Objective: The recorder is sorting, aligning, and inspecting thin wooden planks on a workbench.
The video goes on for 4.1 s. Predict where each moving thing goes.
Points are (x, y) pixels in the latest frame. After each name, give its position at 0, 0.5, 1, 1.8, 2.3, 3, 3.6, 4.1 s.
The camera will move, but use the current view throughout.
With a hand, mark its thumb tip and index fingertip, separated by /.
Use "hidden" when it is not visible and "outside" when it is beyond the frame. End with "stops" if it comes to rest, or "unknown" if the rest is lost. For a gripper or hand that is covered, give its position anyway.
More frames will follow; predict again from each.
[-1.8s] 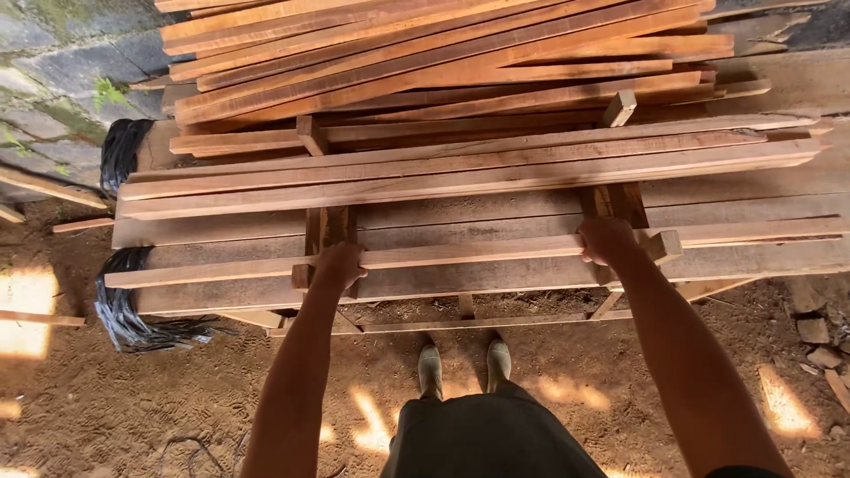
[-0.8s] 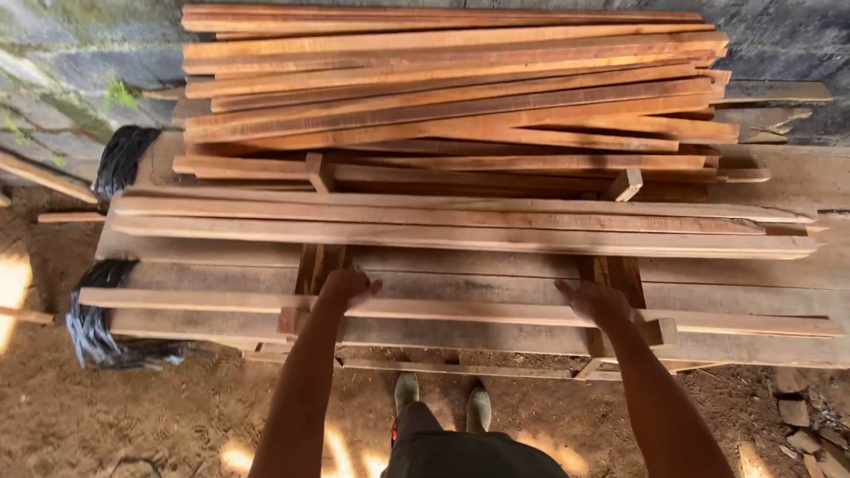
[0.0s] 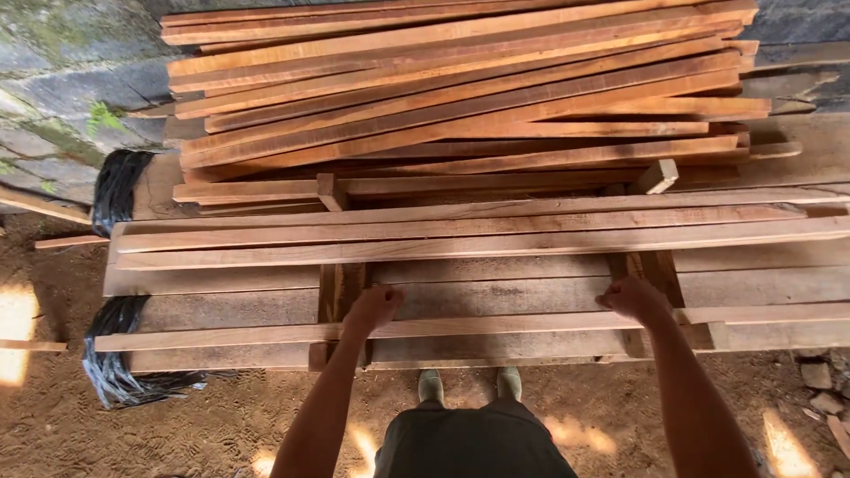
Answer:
long pale wooden plank: (485, 246) (498, 246) (498, 247) (503, 261) (503, 262) (498, 268) (500, 301) (502, 309)
left hand: (401, 301)/(396, 311) (390, 249)/(386, 257) (387, 248)/(390, 257) (384, 264)/(369, 283) (409, 268)/(397, 268) (414, 270)/(397, 269) (411, 305)/(400, 302) (440, 336)/(409, 308)
right hand: (600, 305)/(602, 307) (619, 224)/(599, 249) (624, 229)/(612, 238) (636, 243)/(646, 262) (590, 248)/(595, 247) (582, 259)/(596, 255) (588, 295)/(598, 294) (577, 333)/(594, 299)

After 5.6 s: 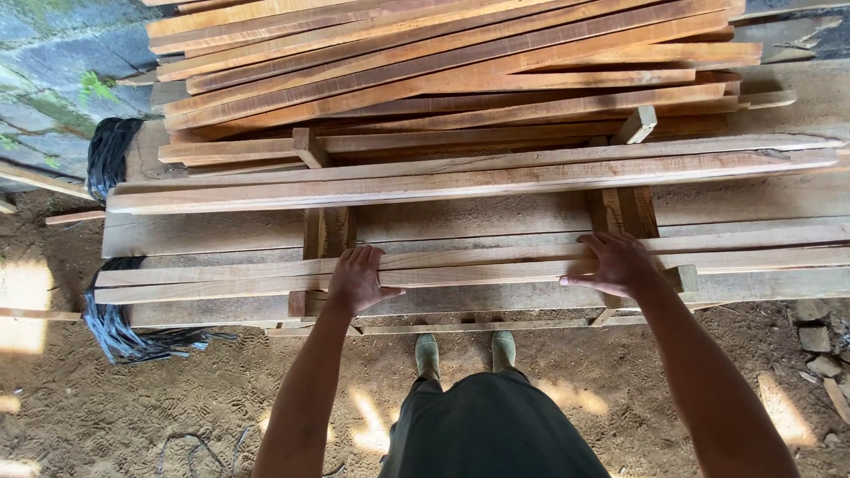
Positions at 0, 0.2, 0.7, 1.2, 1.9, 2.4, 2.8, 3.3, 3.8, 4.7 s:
left hand: (400, 291)/(381, 257) (397, 291)/(382, 254) (412, 267)/(397, 263) (405, 250)/(393, 272) (393, 247)/(390, 260) (397, 234)/(394, 239) (373, 189)/(377, 205) (371, 182)/(378, 200) (368, 194)/(376, 207) (359, 186)/(346, 190)
right hand: (569, 281)/(580, 243) (556, 271)/(568, 248) (521, 261)/(542, 257) (522, 242)/(541, 264) (527, 239)/(542, 261) (544, 205)/(545, 211) (582, 170)/(579, 194) (587, 162)/(581, 181) (585, 173)/(578, 191) (602, 165)/(620, 166)

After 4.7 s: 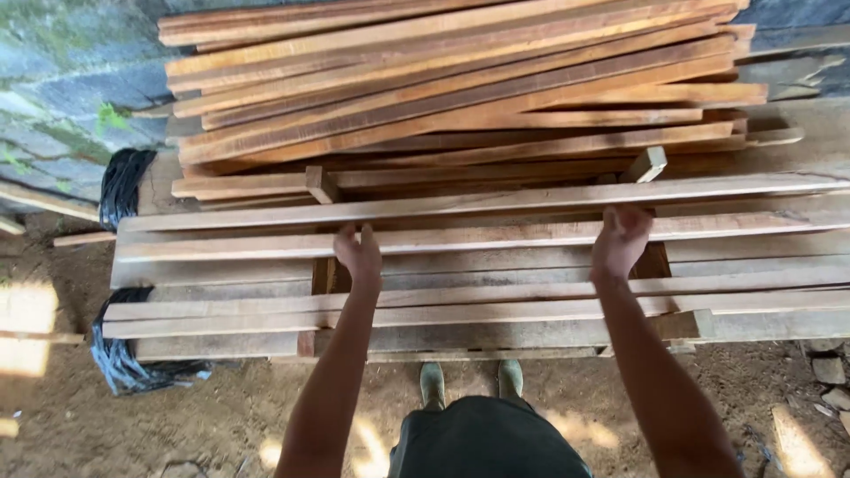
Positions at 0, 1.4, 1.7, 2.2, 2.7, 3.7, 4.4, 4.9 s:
long reddish wooden plank: (481, 238) (476, 248) (471, 264) (474, 280) (471, 284) (473, 286) (449, 284) (454, 286)
left hand: (365, 226)/(352, 228) (391, 242)/(373, 256) (385, 258)/(369, 268) (389, 284)/(373, 288) (388, 288)/(379, 274) (425, 338)/(400, 278) stops
right hand: (609, 208)/(626, 209) (560, 236)/(573, 241) (559, 255)/(571, 258) (565, 274)/(576, 270) (556, 284)/(564, 259) (545, 309)/(563, 271) (477, 308)/(494, 274) (479, 283)/(502, 285)

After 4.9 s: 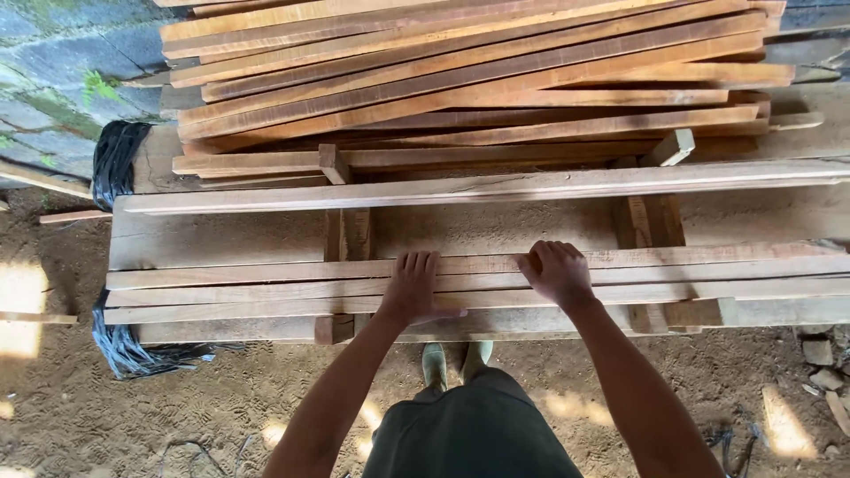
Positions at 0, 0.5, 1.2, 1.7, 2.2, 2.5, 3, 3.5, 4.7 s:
long cracked wooden plank: (498, 187) (498, 187) (501, 190) (505, 193) (505, 199) (508, 212) (506, 237) (514, 238) (518, 237)
left hand: (461, 321)/(436, 257) (450, 240)/(443, 224) (423, 204)/(411, 187) (419, 203)/(413, 184) (420, 211)/(411, 192) (421, 228)/(412, 208) (435, 230)/(413, 239) (428, 238)/(417, 243) (430, 240)/(425, 238)
right hand: (516, 261)/(538, 263) (563, 218)/(569, 213) (579, 195)/(596, 171) (584, 198)/(592, 171) (587, 207)/(593, 184) (585, 226)/(599, 200) (592, 229)/(590, 217) (602, 236)/(611, 230) (598, 241)/(610, 221)

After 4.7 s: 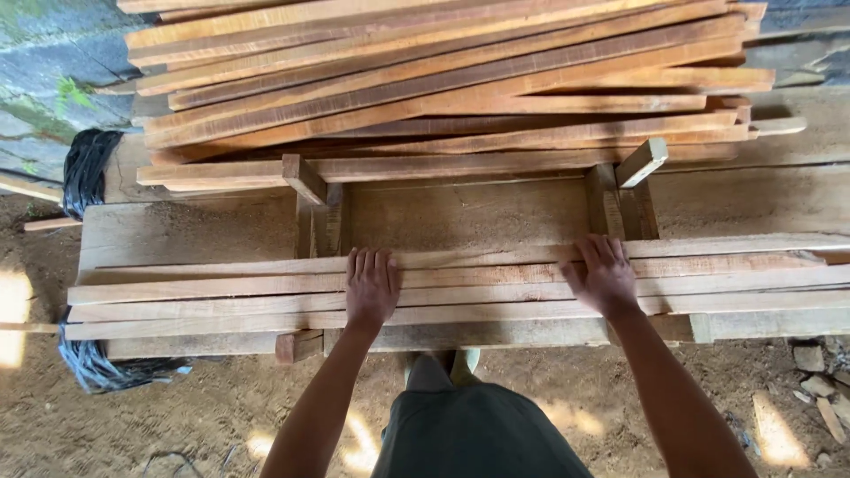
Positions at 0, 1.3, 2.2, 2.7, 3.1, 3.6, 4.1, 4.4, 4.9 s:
long reddish wooden plank: (469, 276) (469, 276) (469, 276) (469, 276) (469, 276) (469, 276) (469, 276) (438, 270) (394, 272)
long cracked wooden plank: (482, 258) (432, 273) (421, 261) (408, 258) (369, 270) (351, 273) (327, 280) (323, 276) (320, 269)
left hand: (392, 260)/(389, 257) (272, 280)/(267, 254) (280, 268)/(275, 251) (279, 268)/(276, 245) (275, 289)/(277, 259) (111, 289)/(113, 268) (93, 290)/(96, 270) (86, 290)/(94, 271) (85, 292)/(96, 273)
right hand: (563, 262)/(575, 242) (429, 303)/(448, 256) (435, 290)/(449, 247) (419, 269)/(450, 241) (328, 279)/(355, 249) (220, 293)/(263, 258) (190, 300)/(188, 285) (190, 299)/(187, 283) (191, 293)/(187, 264)

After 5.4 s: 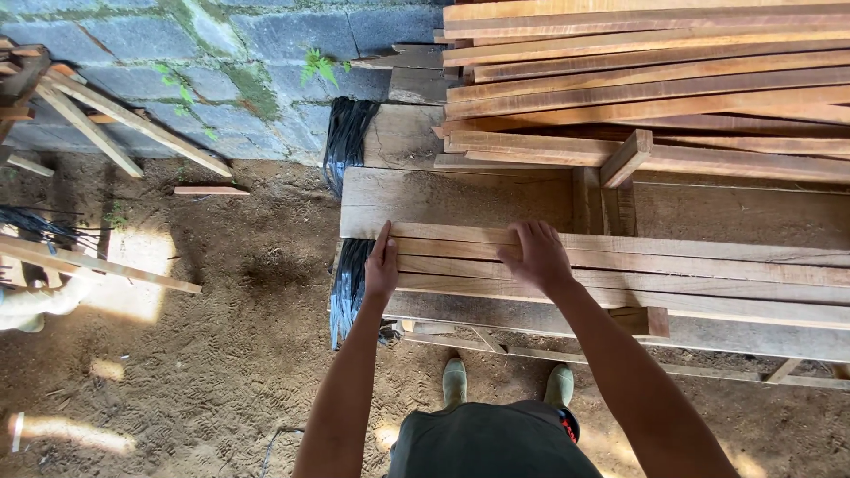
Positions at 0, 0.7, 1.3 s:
left hand: (393, 238)/(390, 218) (457, 249)/(449, 217) (453, 248)/(446, 230)

